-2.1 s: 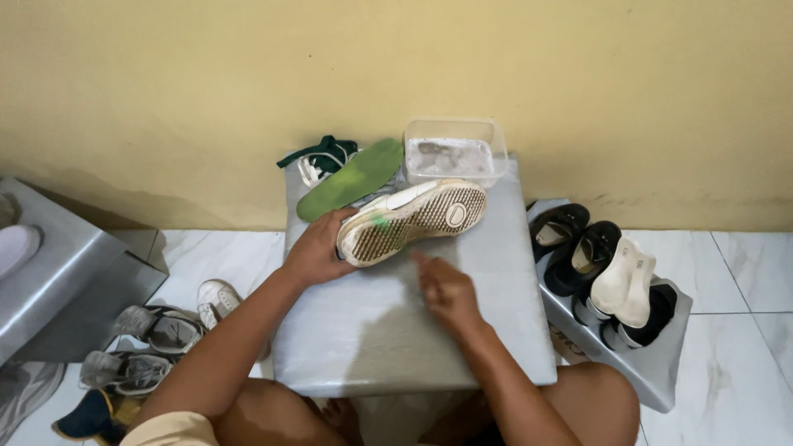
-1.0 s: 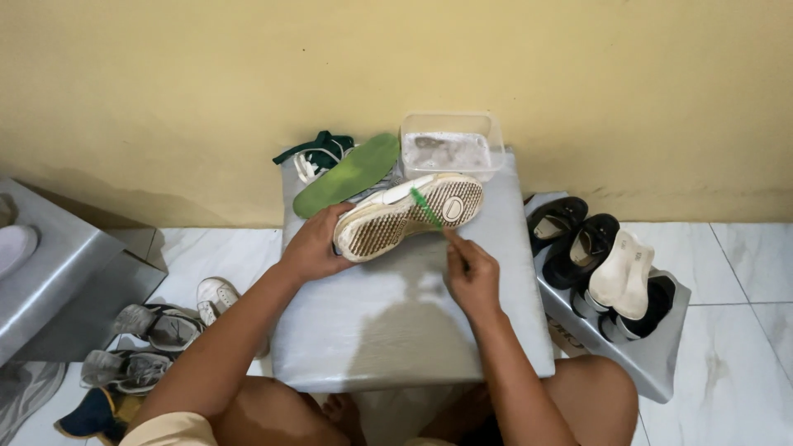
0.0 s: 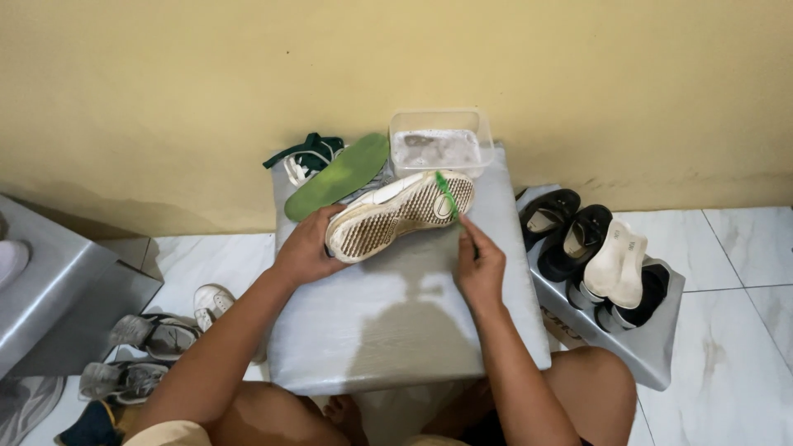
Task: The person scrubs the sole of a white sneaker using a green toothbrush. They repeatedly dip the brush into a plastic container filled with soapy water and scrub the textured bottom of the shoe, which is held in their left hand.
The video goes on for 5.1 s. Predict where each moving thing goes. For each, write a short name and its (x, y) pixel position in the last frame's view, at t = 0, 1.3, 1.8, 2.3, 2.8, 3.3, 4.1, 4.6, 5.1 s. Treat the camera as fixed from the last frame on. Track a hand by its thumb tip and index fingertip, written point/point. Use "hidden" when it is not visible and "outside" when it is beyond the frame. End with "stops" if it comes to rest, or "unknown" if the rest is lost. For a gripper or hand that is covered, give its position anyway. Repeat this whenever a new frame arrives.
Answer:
green toothbrush: (452, 204) (486, 209) (459, 207) (441, 208) (444, 211) (464, 205) (441, 210) (432, 209) (448, 204)
right hand: (464, 237)/(459, 214) (490, 238)/(488, 215) (467, 237)/(465, 214) (454, 241)/(448, 219) (455, 241)/(451, 219) (472, 237)/(469, 215) (452, 244)/(449, 222) (447, 245)/(441, 225) (460, 239)/(455, 218)

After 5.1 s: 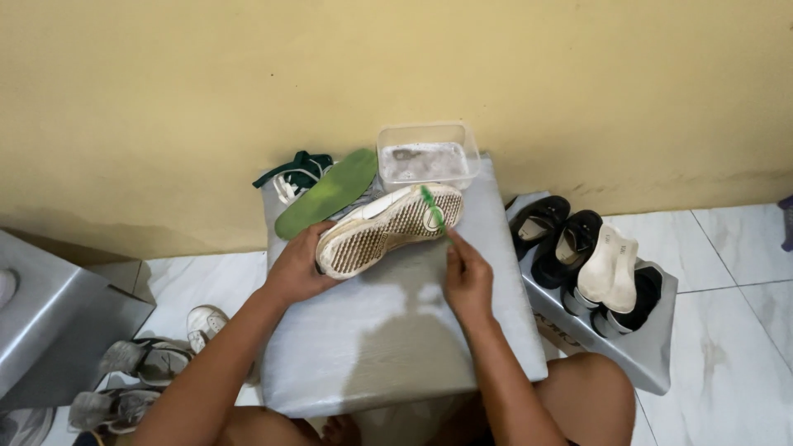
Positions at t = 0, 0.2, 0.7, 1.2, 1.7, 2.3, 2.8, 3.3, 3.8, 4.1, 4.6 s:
green toothbrush: (439, 217) (412, 231) (412, 230) (393, 239) (355, 275) (368, 261) (373, 259) (416, 232) (406, 238) (417, 227) (396, 242)
right hand: (452, 251)/(446, 230) (431, 266)/(423, 249) (431, 266)/(421, 248) (420, 276)/(405, 252) (385, 302)/(369, 285) (393, 297)/(379, 272) (404, 289)/(389, 271) (434, 268)/(425, 248) (424, 274)/(416, 256) (431, 265)/(424, 242) (419, 274)/(408, 255)

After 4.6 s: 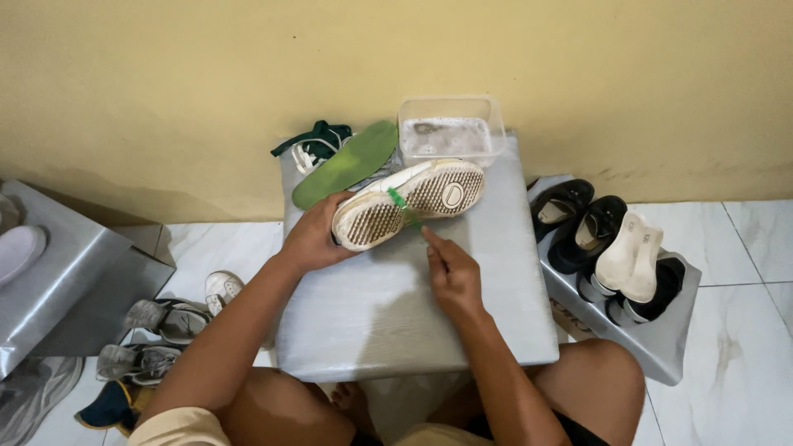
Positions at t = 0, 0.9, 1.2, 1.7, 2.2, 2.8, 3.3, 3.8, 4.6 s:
green toothbrush: (413, 217) (457, 194) (471, 190) (493, 193) (490, 195) (479, 196) (456, 196) (428, 216) (447, 129)
right hand: (434, 250)/(423, 230) (471, 227)/(463, 204) (483, 221)/(478, 196) (503, 222)/(499, 198) (500, 225)/(495, 202) (489, 227)/(485, 205) (471, 226)/(466, 203) (445, 239)/(437, 222) (450, 128)/(451, 127)

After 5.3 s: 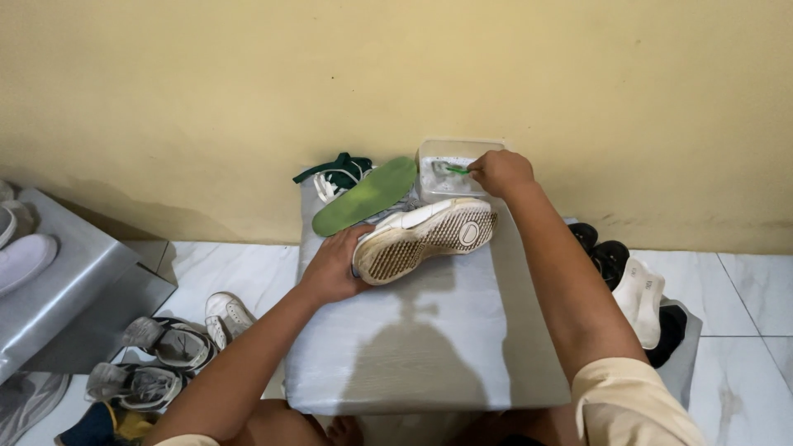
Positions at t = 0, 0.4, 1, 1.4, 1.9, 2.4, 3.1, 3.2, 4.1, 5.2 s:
green toothbrush: (465, 170) (464, 170) (474, 174) (496, 176) (536, 207) (527, 203) (525, 212) (531, 222) (395, 273) (402, 275)
right hand: (473, 173)/(470, 169) (471, 173)/(471, 171) (484, 177)/(479, 172) (515, 178)/(504, 174) (559, 246)/(550, 216) (548, 230)/(538, 208) (543, 243)/(537, 218) (546, 253)/(539, 226) (427, 300)/(413, 281) (436, 301)/(421, 284)

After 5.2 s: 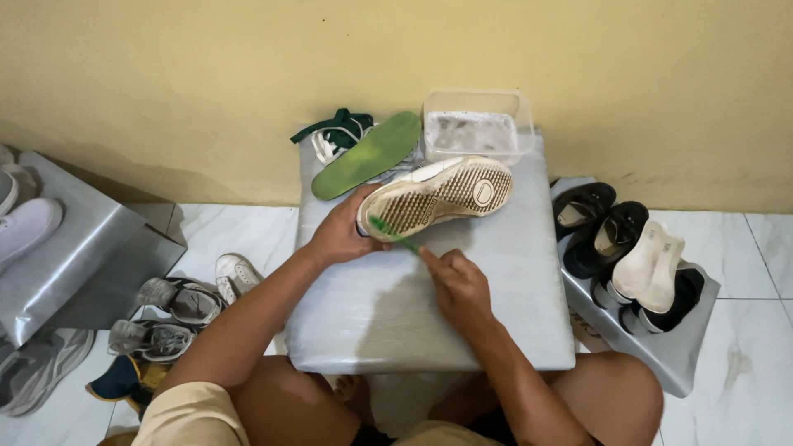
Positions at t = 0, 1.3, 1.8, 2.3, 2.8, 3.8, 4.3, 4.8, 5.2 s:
green toothbrush: (403, 240) (423, 223) (409, 237) (412, 232) (420, 224) (406, 244) (410, 235) (419, 228) (433, 219)
right hand: (438, 267)/(423, 250) (451, 256)/(438, 244) (446, 266)/(429, 250) (446, 266)/(433, 247) (450, 257)/(437, 240) (440, 268)/(424, 255) (445, 264)/(432, 260) (450, 261)/(438, 240) (457, 256)/(447, 236)

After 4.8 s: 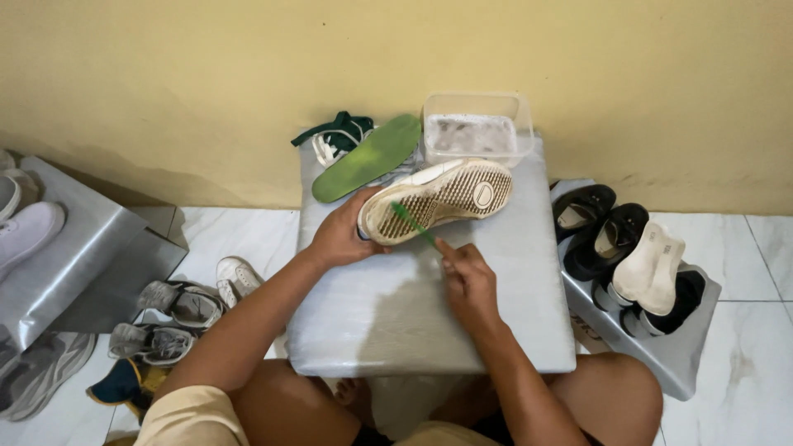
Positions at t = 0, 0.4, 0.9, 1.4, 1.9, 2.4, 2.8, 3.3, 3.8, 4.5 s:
green toothbrush: (420, 229) (433, 220) (409, 242) (416, 233) (439, 217) (414, 229) (419, 226) (453, 210) (456, 213) (474, 199)
right hand: (451, 262)/(439, 240) (458, 257)/(448, 236) (440, 269)/(427, 256) (443, 264)/(432, 246) (456, 251)/(450, 229) (441, 264)/(430, 243) (445, 261)/(435, 240) (470, 249)/(463, 226) (474, 250)/(467, 229) (491, 234)/(484, 213)

